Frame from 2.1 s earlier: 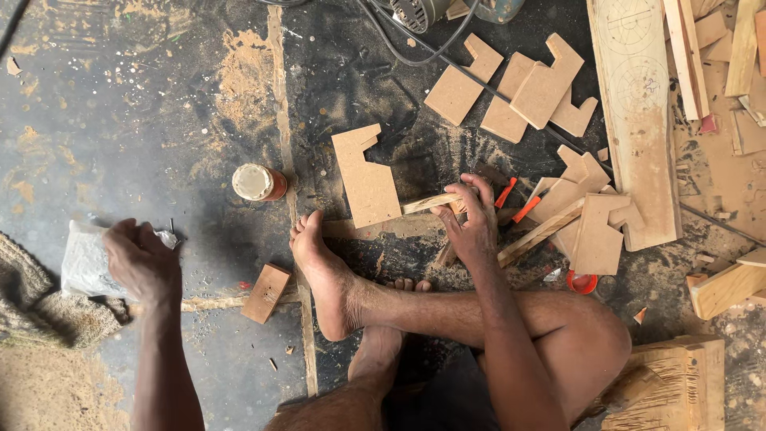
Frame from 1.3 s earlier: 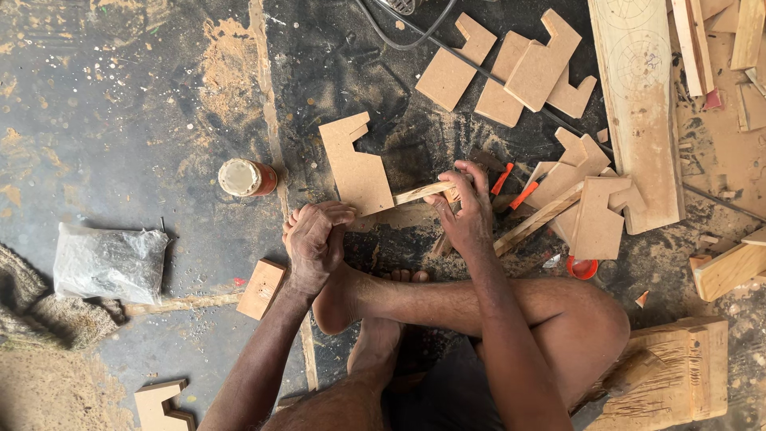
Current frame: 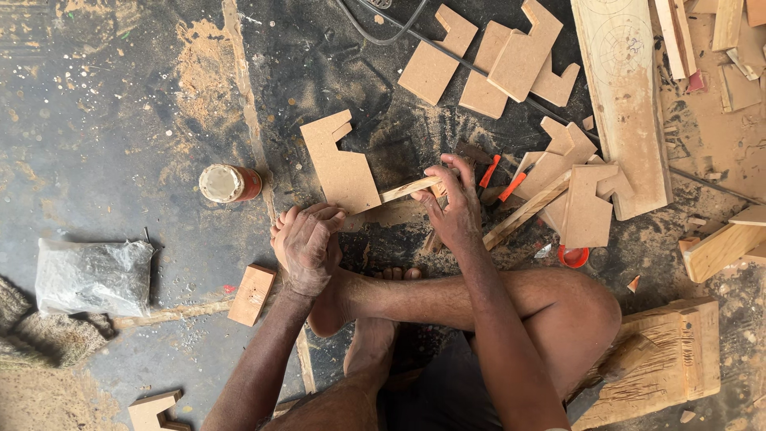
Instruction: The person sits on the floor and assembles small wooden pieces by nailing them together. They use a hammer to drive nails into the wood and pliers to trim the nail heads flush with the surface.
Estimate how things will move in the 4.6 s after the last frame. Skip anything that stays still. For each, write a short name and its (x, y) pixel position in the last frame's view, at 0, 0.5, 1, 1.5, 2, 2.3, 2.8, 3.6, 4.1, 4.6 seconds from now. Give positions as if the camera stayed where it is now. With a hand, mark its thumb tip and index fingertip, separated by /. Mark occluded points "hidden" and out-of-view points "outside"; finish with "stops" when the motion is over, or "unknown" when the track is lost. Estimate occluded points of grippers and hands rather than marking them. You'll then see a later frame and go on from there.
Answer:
hammer: (433, 237) (433, 237) (462, 211) (486, 206) (216, 332) (178, 322) hidden hidden (81, 383) hidden
wooden plank assembly with notched side panels: (353, 177) (350, 181) (347, 183) (348, 183) (339, 181) stops
left hand: (333, 223)/(342, 217) (332, 235)/(341, 221) (326, 229)/(335, 222) (331, 230)/(340, 221) (334, 226)/(325, 215) (323, 228)/(314, 219) (325, 236)/(313, 220) (327, 238)/(309, 215) stops
right hand: (414, 195)/(427, 172) (442, 209)/(487, 175) (452, 210)/(459, 203) (460, 201)/(468, 194) (406, 275)/(411, 234) (394, 283)/(389, 241) (391, 279)/(393, 242) (395, 285)/(396, 251) (389, 279)/(385, 242) (394, 271)/(399, 232)

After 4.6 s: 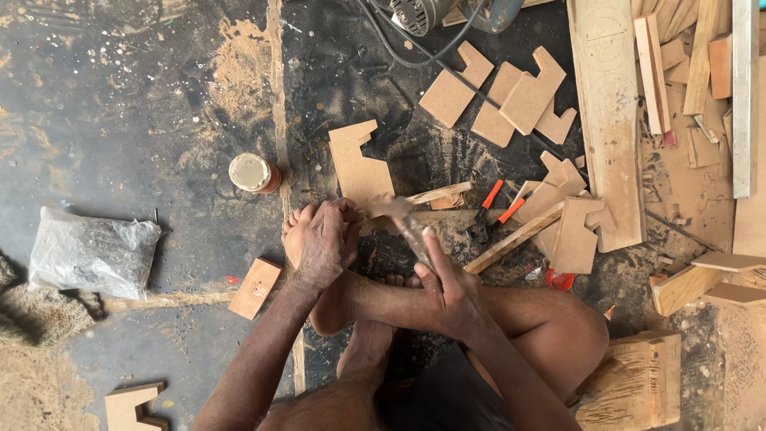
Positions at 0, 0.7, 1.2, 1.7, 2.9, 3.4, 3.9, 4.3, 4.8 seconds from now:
hammer: (410, 232) (429, 160) (428, 163) (425, 164) (420, 166) (405, 212) (410, 239) (414, 237) (389, 240)
left hand: (353, 229)/(342, 203) (377, 218)/(355, 185) (356, 225)/(358, 194) (352, 225)/(361, 197) (361, 198)/(341, 173) (361, 196)/(352, 184) stops
right hand: (421, 264)/(431, 228) (398, 200)/(447, 158) (399, 203)/(445, 163) (396, 202)/(442, 162) (396, 208)/(436, 168) (420, 251)/(425, 215) (425, 277)/(435, 243) (426, 280)/(440, 250) (411, 286)/(412, 246)

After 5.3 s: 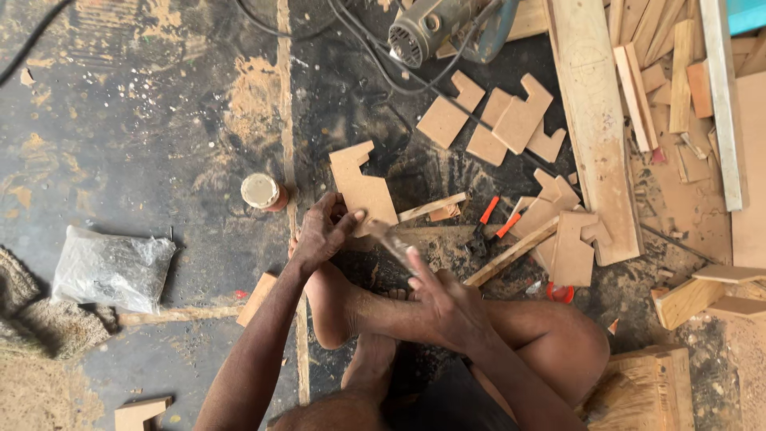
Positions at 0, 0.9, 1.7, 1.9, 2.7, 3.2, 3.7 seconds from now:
hammer: (394, 248) (398, 251) (401, 242) (391, 253) (428, 268) hidden hidden
wooden plank assembly with notched side panels: (371, 199) (372, 200) (374, 201) (374, 202) (401, 221) (437, 270) (491, 405)
left hand: (363, 214)/(353, 203) (361, 212)/(352, 198) (363, 215)/(354, 201) (362, 215)/(354, 202) (359, 257)/(355, 240) (385, 314)/(383, 279) outside
right hand: (415, 286)/(417, 253) (418, 283)/(416, 262) (420, 281)/(422, 245) (410, 291)/(412, 254) (440, 276)/(462, 249) (492, 319)/(513, 258) (551, 417)/(561, 363)

